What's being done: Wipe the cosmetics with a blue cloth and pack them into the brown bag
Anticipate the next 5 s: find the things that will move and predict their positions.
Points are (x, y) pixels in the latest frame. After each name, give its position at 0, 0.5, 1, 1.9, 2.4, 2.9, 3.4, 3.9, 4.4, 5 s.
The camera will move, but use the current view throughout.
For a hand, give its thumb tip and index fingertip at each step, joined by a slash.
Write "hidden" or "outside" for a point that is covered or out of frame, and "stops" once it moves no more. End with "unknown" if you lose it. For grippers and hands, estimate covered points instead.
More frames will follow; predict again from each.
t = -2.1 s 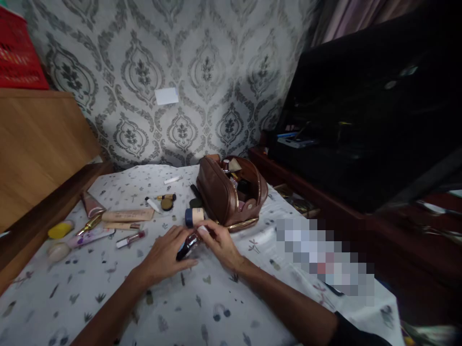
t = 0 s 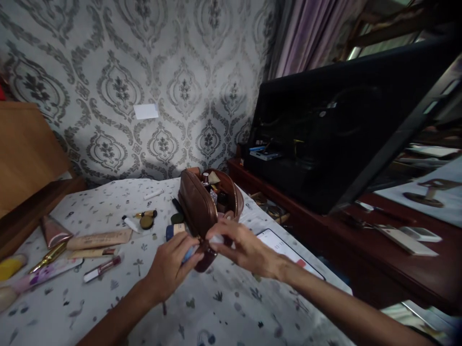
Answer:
blue cloth: (190, 253) (201, 218) (202, 225) (201, 225) (200, 225) (211, 184) hidden hidden hidden (200, 232)
amber bottle with white cap: (206, 254) (228, 192) (226, 199) (227, 206) hidden hidden hidden hidden hidden (227, 205)
left hand: (201, 252)/(201, 248) (217, 227)/(226, 218) (212, 238)/(230, 227) (209, 238)/(229, 227) (208, 239)/(229, 227) (223, 207)/(221, 208) (226, 220)/(221, 223) (227, 218)/(224, 223) (222, 209)/(220, 215) (205, 214)/(214, 213)
right hand: (211, 243)/(208, 245) (235, 182)/(229, 181) (220, 193)/(220, 195) (226, 196)/(227, 203) (221, 198)/(220, 206) (225, 194)/(224, 201) (232, 196)/(225, 198) (232, 197)/(226, 199) (229, 199)/(222, 200) (230, 202)/(226, 203)

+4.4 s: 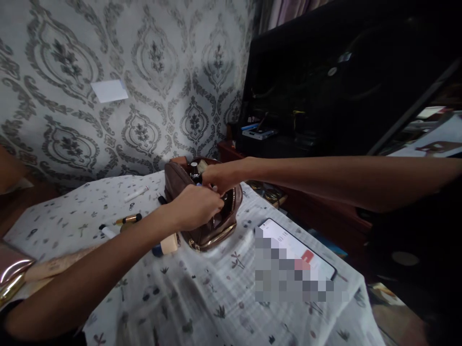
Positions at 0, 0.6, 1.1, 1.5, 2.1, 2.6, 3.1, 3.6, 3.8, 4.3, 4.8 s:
blue cloth: hidden (187, 246) (175, 284) (172, 291) (164, 290) (146, 264) (148, 266) (153, 273) (152, 275) (151, 281) (150, 283)
beige jar with navy lid: (166, 245) (166, 245) (166, 245) (166, 245) (166, 245) (165, 239) (161, 243) (162, 248) (164, 248) (165, 264) (162, 259)
left hand: (214, 208)/(212, 214) (192, 221)/(203, 218) (176, 261)/(189, 255) (173, 263)/(183, 260) (168, 263)/(173, 256) (144, 236)/(147, 230) (161, 245)/(155, 234) (151, 240)/(153, 244) (154, 242)/(154, 248) (162, 243)/(160, 245) (159, 241)/(160, 242)

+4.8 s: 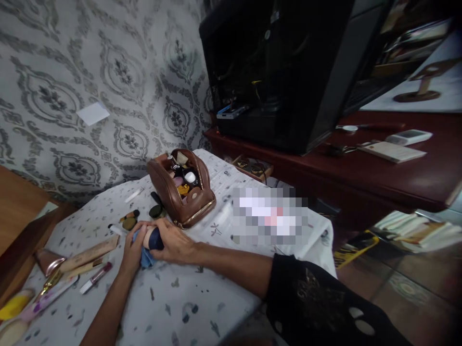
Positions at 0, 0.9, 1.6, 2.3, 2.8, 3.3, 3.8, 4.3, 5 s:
blue cloth: (145, 257) (143, 262) (136, 256) (134, 253) (137, 247) (135, 251) (134, 259) (132, 267) (136, 258)
beige jar with navy lid: (152, 237) (152, 238) (157, 249) (155, 249) (157, 247) (154, 251) (153, 252) (152, 255) (155, 246)
left hand: (147, 224)/(152, 227) (139, 222)/(147, 231) (139, 245)/(149, 233) (142, 244)/(145, 238) (141, 239)/(146, 241) (140, 239)/(141, 249) (139, 239)/(139, 252) (134, 239)/(140, 249) (145, 249)/(148, 240)
right hand: (153, 252)/(149, 228) (144, 258)/(149, 234) (144, 258)/(159, 249) (151, 263)/(150, 245) (154, 261)/(154, 243) (153, 264)/(152, 246) (154, 264)/(149, 246) (155, 264)/(147, 246) (155, 258)/(150, 241)

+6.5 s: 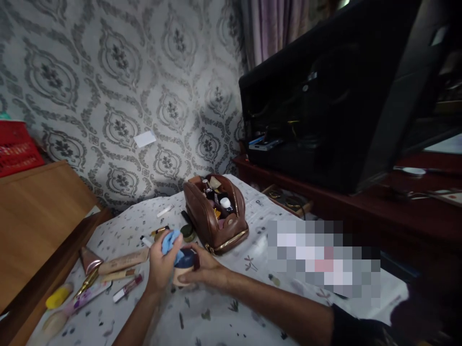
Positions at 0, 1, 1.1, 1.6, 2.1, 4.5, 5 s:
blue cloth: (171, 243) (193, 218) stops
beige jar with navy lid: (185, 266) (209, 208) (209, 210) (197, 180) (194, 188) (202, 183) (202, 183)
left hand: (182, 233)/(180, 237) (190, 219)/(200, 205) (191, 221)/(199, 205) (193, 223)/(198, 205) stops
right hand: (178, 283)/(181, 251) (208, 221)/(210, 199) (207, 225)/(209, 201) (196, 189)/(202, 174) (196, 197)/(195, 184) unknown

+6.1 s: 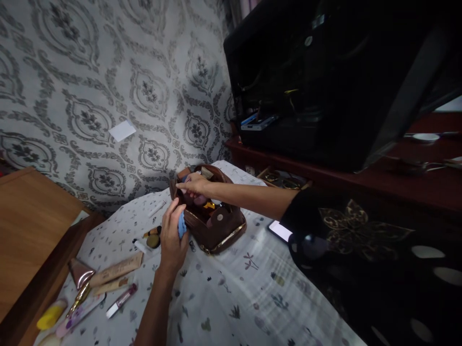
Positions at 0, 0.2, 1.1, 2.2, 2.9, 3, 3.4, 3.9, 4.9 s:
blue cloth: (181, 225) (182, 225) (183, 225) (184, 218) (173, 226) (163, 232) (117, 267) (115, 265) (89, 283)
left hand: (182, 226)/(185, 205) (181, 227)/(185, 205) (182, 226)/(186, 204) (184, 223)/(185, 203) (169, 232)/(171, 223) (158, 239)/(161, 229) (110, 273)/(114, 264) (111, 275)/(112, 267) (90, 287)/(91, 278)

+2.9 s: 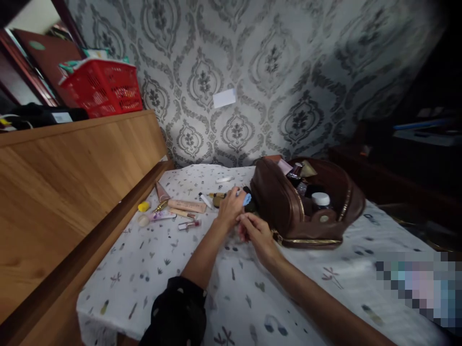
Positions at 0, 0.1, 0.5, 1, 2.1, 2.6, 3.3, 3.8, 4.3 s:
blue cloth: (247, 199) (235, 199) (188, 203) (186, 201) (168, 202) (172, 206) (178, 217) (202, 230) (207, 228)
slim beige makeup stick: (183, 213) (183, 213) hidden hidden (183, 213) (187, 214) (201, 210) (227, 223) (230, 221)
left hand: (241, 202)/(245, 196) (229, 202)/(233, 196) (184, 204)/(186, 200) (182, 206)/(183, 202) (168, 204)/(169, 200) (175, 201)/(177, 198) (195, 215)/(194, 214) (221, 227)/(226, 217) (223, 223)/(225, 219)
right hand: (238, 214)/(238, 223) (235, 221)/(234, 229) (228, 231)/(231, 241) (227, 233)/(230, 243) (228, 235)/(230, 244) (228, 235)/(230, 243) (227, 235)/(226, 231) (244, 221)/(242, 225) (249, 217)/(247, 225)

